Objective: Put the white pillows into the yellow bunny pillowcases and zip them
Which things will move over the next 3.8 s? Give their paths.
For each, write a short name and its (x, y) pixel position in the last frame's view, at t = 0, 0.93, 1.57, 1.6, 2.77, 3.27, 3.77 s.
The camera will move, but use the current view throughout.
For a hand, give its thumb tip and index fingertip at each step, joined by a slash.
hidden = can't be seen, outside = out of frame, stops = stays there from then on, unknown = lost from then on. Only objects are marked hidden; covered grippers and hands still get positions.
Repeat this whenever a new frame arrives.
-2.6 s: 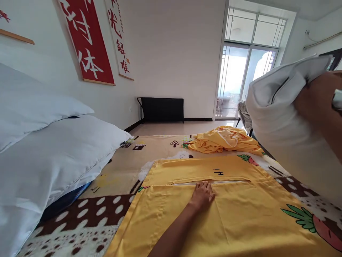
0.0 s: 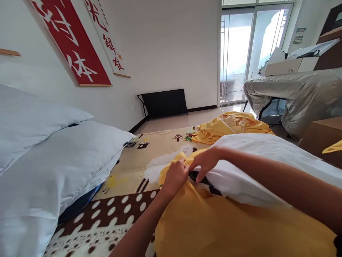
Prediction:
white pillow: (265, 170) hidden (269, 171) (269, 171) hidden (273, 171) (264, 163)
yellow zippered pillowcase: (224, 225) (212, 229) (221, 226) (221, 226) (233, 225) (217, 216) (210, 199)
left hand: (185, 165)/(186, 165) (200, 151)/(202, 145) (187, 178)/(192, 165) (188, 180)/(192, 164) (212, 166)/(212, 163) (189, 169)/(189, 173) (177, 149)/(174, 146)

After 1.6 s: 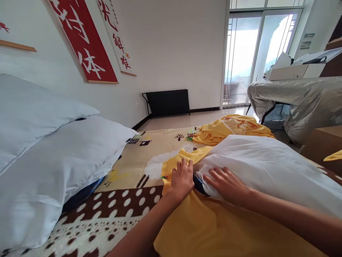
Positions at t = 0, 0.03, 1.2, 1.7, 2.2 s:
white pillow: (267, 175) (267, 175) hidden (271, 174) (263, 167)
yellow zippered pillowcase: (216, 225) (216, 225) (226, 221) (212, 213) (208, 198)
left hand: (186, 177)/(191, 165) (187, 178)/(192, 164) (211, 166)/(211, 163) (189, 168)/(188, 172) (178, 148)/(175, 145)

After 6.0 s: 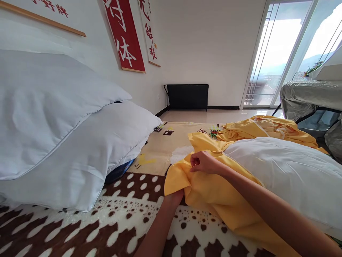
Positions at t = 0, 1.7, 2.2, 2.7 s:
right hand: (192, 171)/(194, 167) (184, 171)/(184, 172) (186, 162)/(186, 164) (184, 164)/(181, 167)

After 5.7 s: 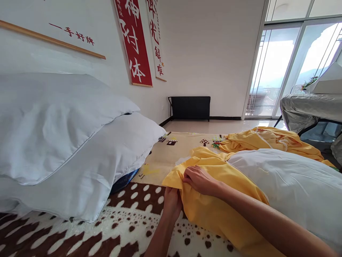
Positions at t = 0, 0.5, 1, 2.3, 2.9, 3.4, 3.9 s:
yellow zippered pillowcase: (222, 207) (215, 202) (205, 204) (212, 201) (214, 202) (217, 206) (215, 204)
left hand: (182, 180)/(179, 173) (169, 177)/(170, 169) (157, 179)/(157, 170) unknown
right hand: (183, 179)/(187, 181) (215, 168)/(217, 164) (236, 217)/(228, 214) (159, 174)/(159, 175) (165, 167)/(167, 170) (165, 179)/(167, 181) (166, 175)/(168, 177)

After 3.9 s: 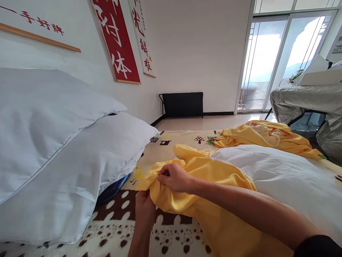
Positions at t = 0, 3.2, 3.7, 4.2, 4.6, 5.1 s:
yellow zippered pillowcase: (214, 207) (203, 211) (196, 209) (187, 205) (188, 205) (193, 206)
right hand: (159, 181)/(161, 183) (245, 246)/(233, 231) (215, 199)/(212, 204) (220, 220)/(215, 220) (220, 230)/(221, 228) (214, 223)/(207, 212)

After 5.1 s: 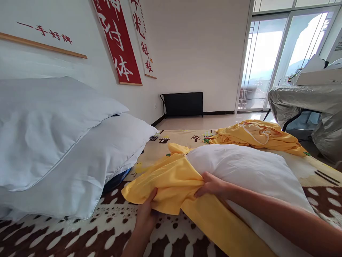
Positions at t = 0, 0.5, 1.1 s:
yellow zippered pillowcase: (182, 193) (175, 199) (190, 206)
left hand: (158, 189)/(154, 183) (175, 206)/(171, 199) (172, 201)/(170, 195)
right hand: (195, 204)/(191, 197) (195, 242)/(188, 228) (201, 175)/(204, 179)

